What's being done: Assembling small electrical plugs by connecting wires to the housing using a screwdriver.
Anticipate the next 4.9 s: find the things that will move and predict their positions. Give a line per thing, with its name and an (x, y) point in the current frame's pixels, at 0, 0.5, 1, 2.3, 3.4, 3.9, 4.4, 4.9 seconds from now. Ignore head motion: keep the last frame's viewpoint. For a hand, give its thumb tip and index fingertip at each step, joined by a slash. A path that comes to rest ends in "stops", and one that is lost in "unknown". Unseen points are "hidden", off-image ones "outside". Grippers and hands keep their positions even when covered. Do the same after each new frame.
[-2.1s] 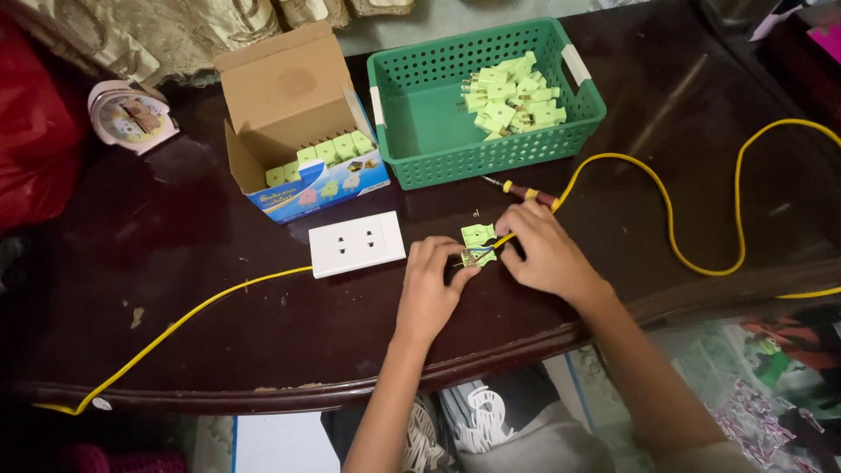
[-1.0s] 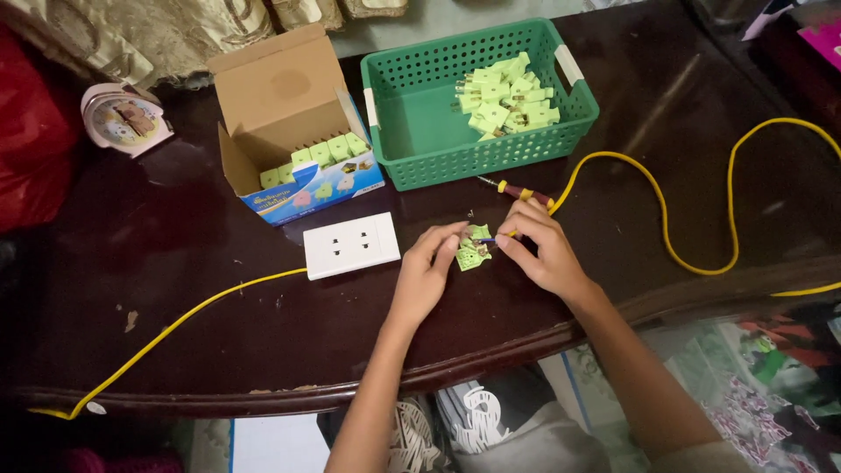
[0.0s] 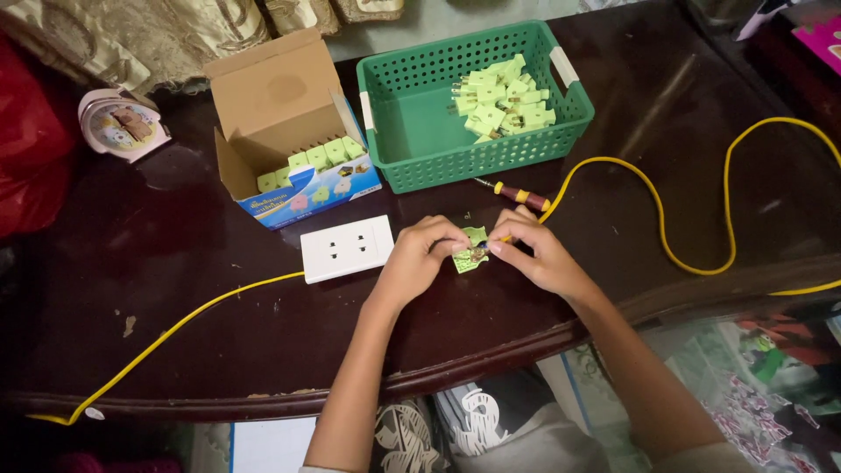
yellow cable with stripped wire ends: (660, 214) (658, 214) (660, 214) (661, 212) (675, 205) (663, 204) stops
maroon and yellow screwdriver: (514, 193) (514, 193) (514, 193) (514, 193) (514, 193) (500, 194) (498, 205) (492, 211)
left hand: (466, 244)/(470, 246) (467, 244)/(470, 248) (474, 250)/(478, 251) (476, 240)/(471, 238) (449, 206)/(451, 207) (440, 203)/(438, 187) (442, 205)/(440, 192) (447, 205)/(445, 193)
right hand: (489, 247)/(488, 253) (487, 244)/(491, 252) (487, 244)/(490, 253) (499, 225)/(499, 234) (520, 168)/(527, 168) (500, 201)/(508, 195) (487, 216)/(495, 194) (481, 221)/(487, 205)

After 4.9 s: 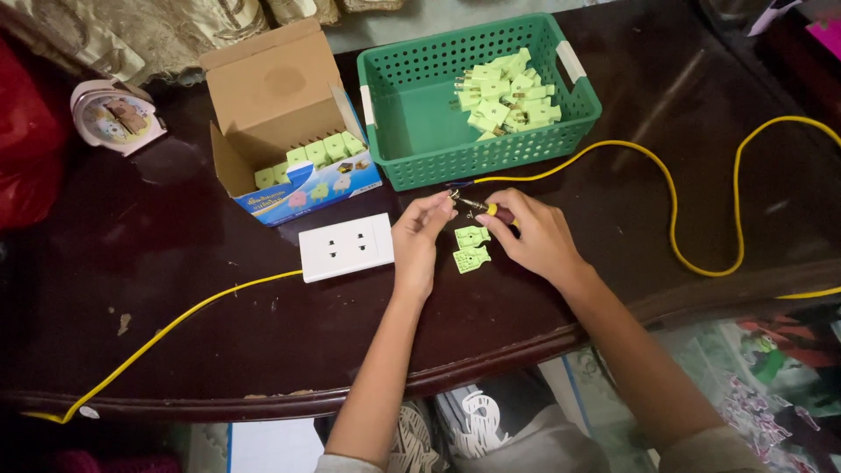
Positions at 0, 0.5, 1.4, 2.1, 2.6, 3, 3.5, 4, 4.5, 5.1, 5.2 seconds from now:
left hand: (450, 204)/(448, 192) (457, 210)/(457, 198) (460, 212)/(458, 204) (454, 214)/(458, 213) (452, 214)/(456, 212) (456, 216)/(459, 213) (453, 215)/(457, 213) (457, 217)/(459, 214) (456, 216)/(459, 214) (461, 217)/(459, 210) (459, 220)/(455, 207)

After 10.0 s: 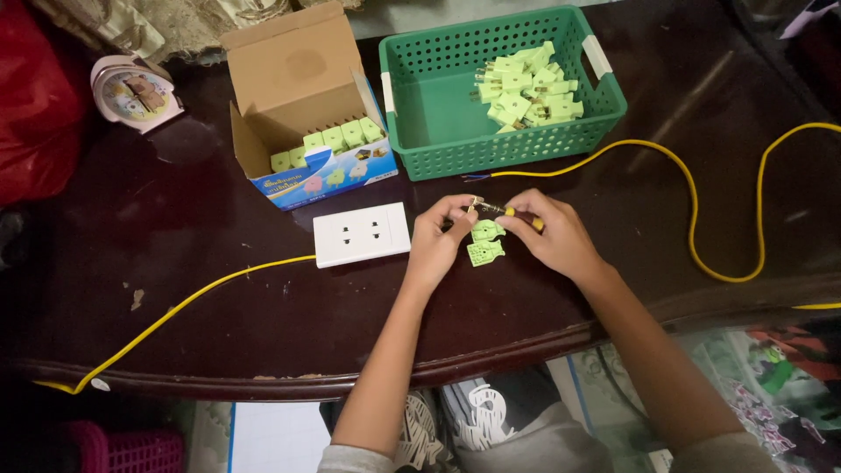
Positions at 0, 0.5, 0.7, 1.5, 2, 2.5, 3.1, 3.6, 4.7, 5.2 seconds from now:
maroon and yellow screwdriver: (511, 212) (511, 212) (510, 211) (511, 211) (510, 211) (512, 209) (522, 196) stops
brass plug pin with screw: (473, 204) (472, 203) (471, 204) (471, 204) (470, 204) (469, 200) (478, 233) (481, 248) (474, 251) (474, 251)
brass plug pin with screw: hidden hidden hidden hidden hidden hidden (453, 221) (453, 221) (457, 227) (460, 203)
left hand: (475, 214)/(476, 200) (476, 215)/(477, 201) (476, 215)/(477, 200) (476, 215)/(478, 199) (477, 215)/(479, 198) (473, 213)/(476, 194) (477, 241)/(475, 231) (461, 252)/(472, 250) (449, 225)/(447, 220) (445, 215)/(446, 214)
right hand: (499, 220)/(508, 208) (500, 218)/(506, 206) (499, 220)/(507, 205) (501, 216)/(502, 207) (500, 218)/(504, 205) (499, 217)/(507, 200) (509, 202)/(517, 189) stops

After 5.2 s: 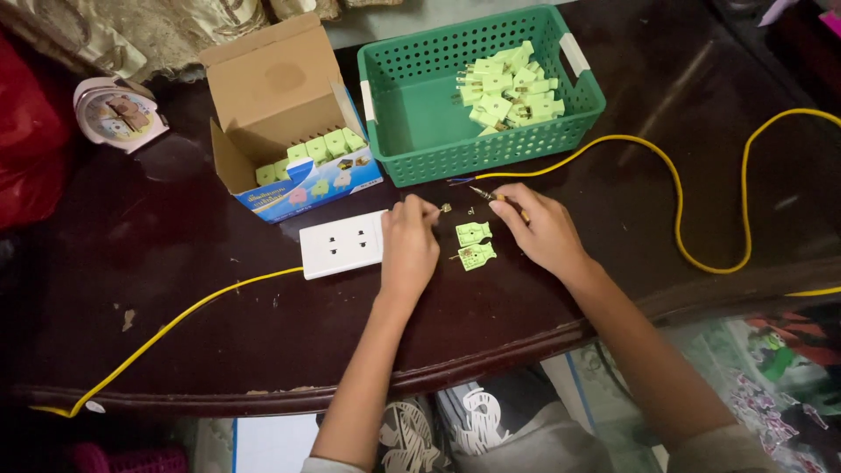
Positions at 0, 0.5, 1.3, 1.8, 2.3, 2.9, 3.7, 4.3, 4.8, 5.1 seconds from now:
maroon and yellow screwdriver: (502, 200) (495, 211) (491, 202) (492, 210) (494, 210) (491, 203) (490, 206) (489, 209) stops
left hand: (430, 221)/(432, 220) (443, 209)/(444, 195) (452, 213)/(452, 204) (449, 212)/(452, 207) stops
right hand: (494, 205)/(496, 195) (485, 222)/(491, 203) (486, 207)/(481, 193) (483, 221)/(490, 204) (479, 226)/(493, 196) (480, 210)/(485, 199) (480, 213)/(482, 200) (480, 218)/(485, 204) (478, 229)/(487, 203) (479, 222)/(490, 207)

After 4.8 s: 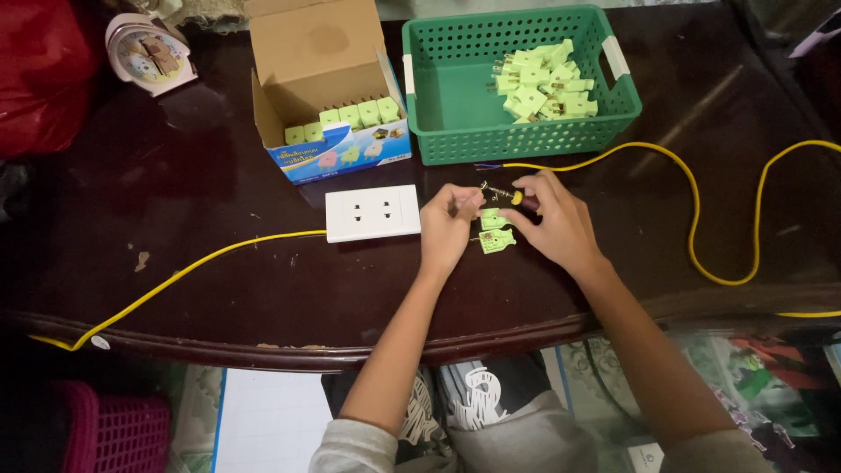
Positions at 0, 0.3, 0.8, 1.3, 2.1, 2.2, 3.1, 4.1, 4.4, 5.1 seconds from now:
maroon and yellow screwdriver: (519, 198) (519, 199) (519, 197) (512, 193) (521, 199) (521, 201) (520, 200) (518, 200) (519, 200) (533, 189)
brass plug pin with screw: (482, 187) (483, 187) (482, 186) (483, 188) (484, 188) (485, 188) (483, 188) (481, 193) (482, 192) (493, 205)
left hand: (476, 197)/(479, 195) (477, 196)/(479, 194) (477, 196)/(479, 193) (478, 197)/(479, 193) (479, 199)/(480, 196) (479, 199)/(481, 195) (480, 198)/(482, 193) (483, 200)/(488, 189) (483, 201)/(488, 188) (490, 213)/(490, 200)
right hand: (502, 213)/(516, 188) (505, 206)/(519, 192) (501, 208)/(515, 185) (512, 191)/(514, 190) (503, 208)/(515, 189) (506, 208)/(522, 191) (510, 204)/(517, 197) (508, 203)/(514, 197) (508, 202)/(512, 198) (521, 190)/(529, 182)

